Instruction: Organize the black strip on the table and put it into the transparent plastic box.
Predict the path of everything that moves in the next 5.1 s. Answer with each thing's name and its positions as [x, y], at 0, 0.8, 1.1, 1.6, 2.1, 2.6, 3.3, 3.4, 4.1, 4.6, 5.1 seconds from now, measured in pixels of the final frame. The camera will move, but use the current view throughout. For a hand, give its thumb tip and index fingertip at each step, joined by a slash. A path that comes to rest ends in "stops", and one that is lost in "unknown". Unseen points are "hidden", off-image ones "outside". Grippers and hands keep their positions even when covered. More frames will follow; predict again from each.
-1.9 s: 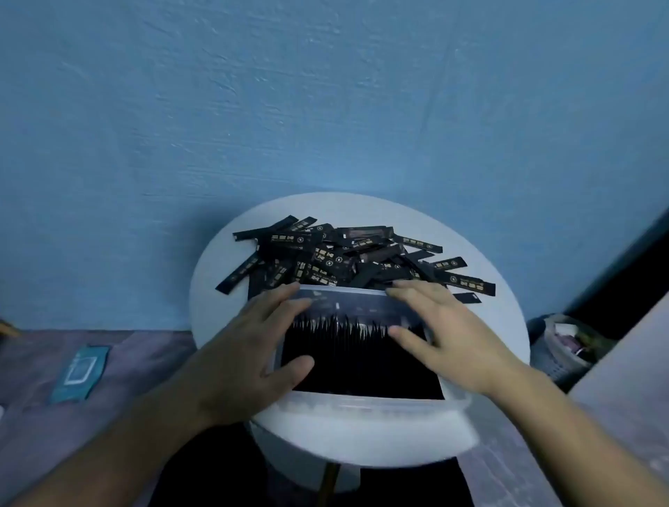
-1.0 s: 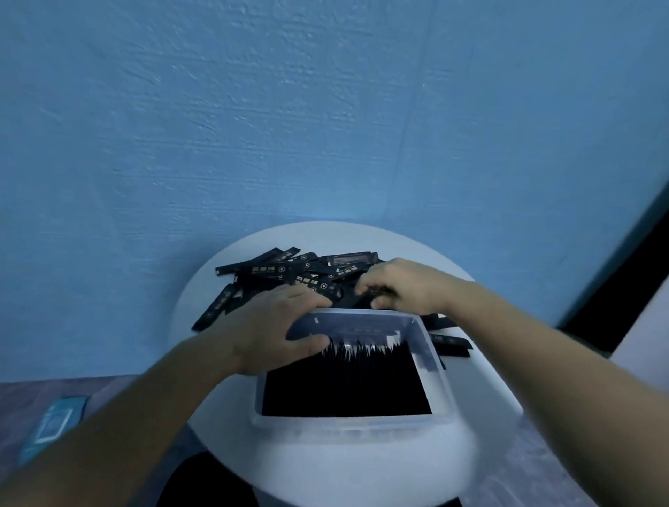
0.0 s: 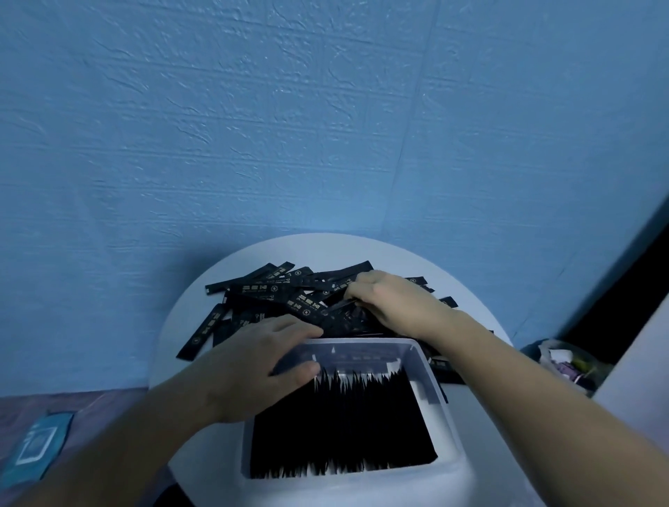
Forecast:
bundle of black sachets: [345, 305] [325, 307] [339, 313] [338, 299] [338, 315] [335, 319] [334, 325] [332, 325] [339, 327] [343, 333] [342, 338]
left hand: [318, 363]/[327, 332] [294, 319]/[293, 324] [335, 317]/[325, 319] [320, 309]/[324, 295] [320, 312]/[319, 310] [322, 336]/[316, 323] [312, 343]/[307, 329] [314, 346]/[307, 332] [321, 332]/[341, 304] [325, 333]/[346, 314] [320, 342]/[331, 331]
right hand: [365, 301]/[347, 299] [394, 293]/[373, 260] [387, 271]/[368, 257] [382, 292]/[371, 293] [376, 324]/[366, 309] [350, 314]/[354, 309] [350, 330]/[340, 317] [350, 329]/[332, 308] [357, 334]/[340, 301] [362, 333]/[351, 320] [363, 340]/[354, 331]

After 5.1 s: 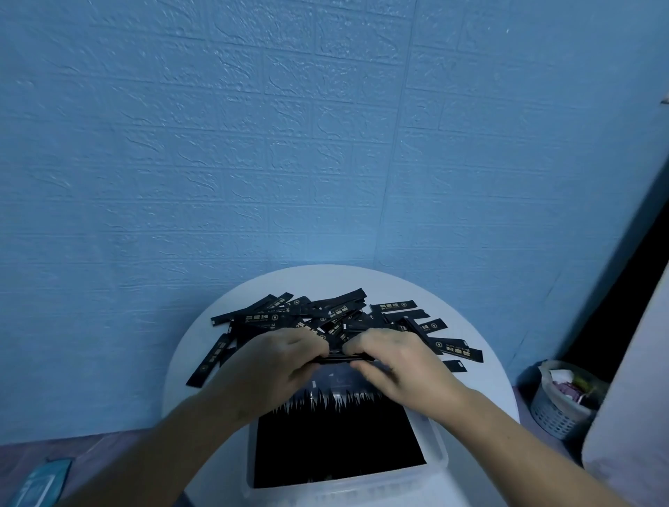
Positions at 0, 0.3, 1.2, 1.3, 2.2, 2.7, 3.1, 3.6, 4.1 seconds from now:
bundle of black sachets: [337, 356] [332, 355] [329, 355] [330, 354] [330, 346] [325, 336] [326, 339] [326, 374] [325, 418]
left hand: [317, 361]/[326, 351] [314, 359]/[324, 352] [306, 356]/[317, 353] [308, 356]/[319, 353] [310, 351]/[314, 343] [310, 343]/[319, 325] [315, 348]/[327, 330] [323, 387]/[320, 371] [318, 411]/[311, 402]
right hand: [355, 358]/[347, 351] [350, 358]/[343, 355] [377, 329]/[364, 326] [378, 325]/[364, 323] [339, 351]/[335, 335] [344, 346]/[330, 331] [339, 350]/[328, 332] [346, 378]/[343, 365] [342, 402]/[338, 402]

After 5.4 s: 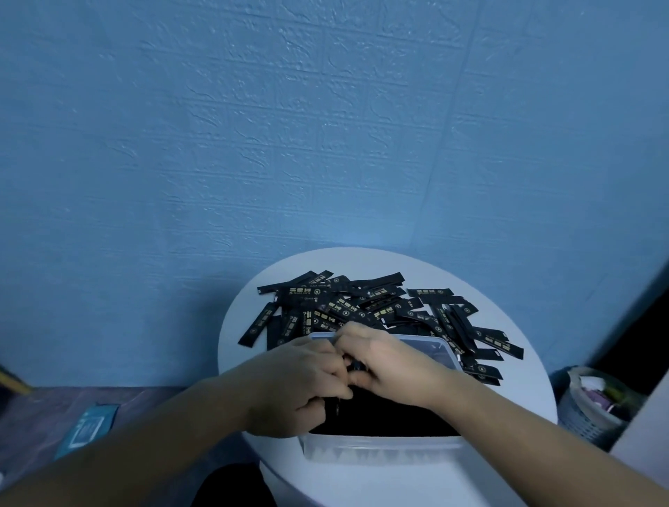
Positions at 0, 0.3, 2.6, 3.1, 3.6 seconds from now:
bundle of black sachets: [337, 402] [332, 401] hidden hidden [324, 391]
right hand: [347, 373]/[343, 364] [357, 371]/[356, 365] [418, 320]/[416, 312] [390, 305]/[376, 301] [350, 379]/[341, 387]

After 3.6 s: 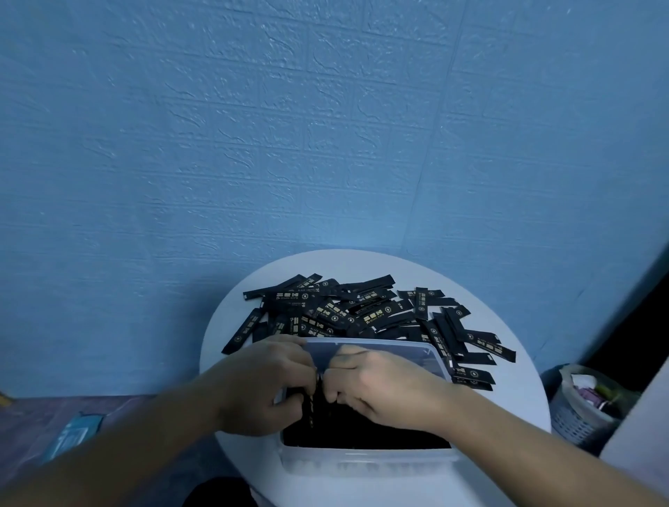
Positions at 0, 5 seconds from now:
right hand: [337, 390]/[328, 399] [357, 327]/[349, 312]

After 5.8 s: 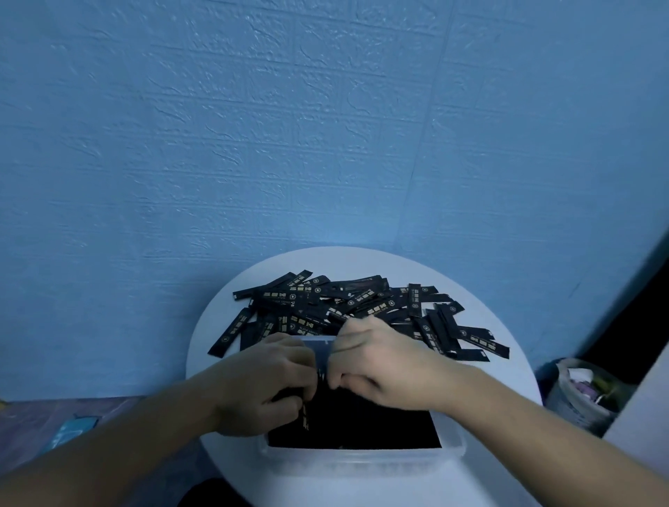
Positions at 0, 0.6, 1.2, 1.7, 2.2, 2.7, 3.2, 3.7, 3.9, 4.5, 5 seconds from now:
bundle of black sachets: hidden hidden hidden hidden hidden hidden [366, 261] [354, 282] [353, 287] [357, 289] [369, 288]
right hand: [338, 377]/[330, 388] [314, 401]/[313, 393] [328, 387]/[333, 379] [369, 300]/[364, 294] [366, 305]/[355, 297] [409, 301]/[383, 288] [392, 266]/[386, 260] [366, 287]/[368, 279] [367, 300]/[363, 292] [360, 302]/[361, 290] [372, 300]/[372, 288]

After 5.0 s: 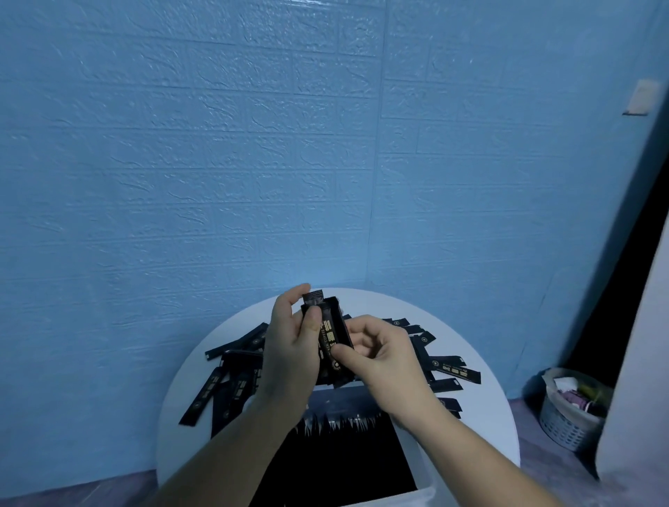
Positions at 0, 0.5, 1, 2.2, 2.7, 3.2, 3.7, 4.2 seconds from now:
bundle of black sachets: [328, 338] [328, 337] [328, 336] [305, 331] [315, 328] [322, 331] [325, 340] [328, 352]
left hand: [315, 309]/[313, 290] [323, 342]/[330, 335] [329, 346]/[334, 326] [311, 339]/[311, 330] [320, 334]/[319, 325] [315, 333]/[312, 325] [318, 335]/[322, 327] [336, 351]/[332, 344]
right hand: [333, 349]/[331, 337] [345, 334]/[340, 336] [341, 344]/[341, 338] [358, 354]/[345, 350] [343, 324]/[341, 310] [330, 328]/[330, 315] [330, 333]/[327, 329] [333, 346]/[340, 352]

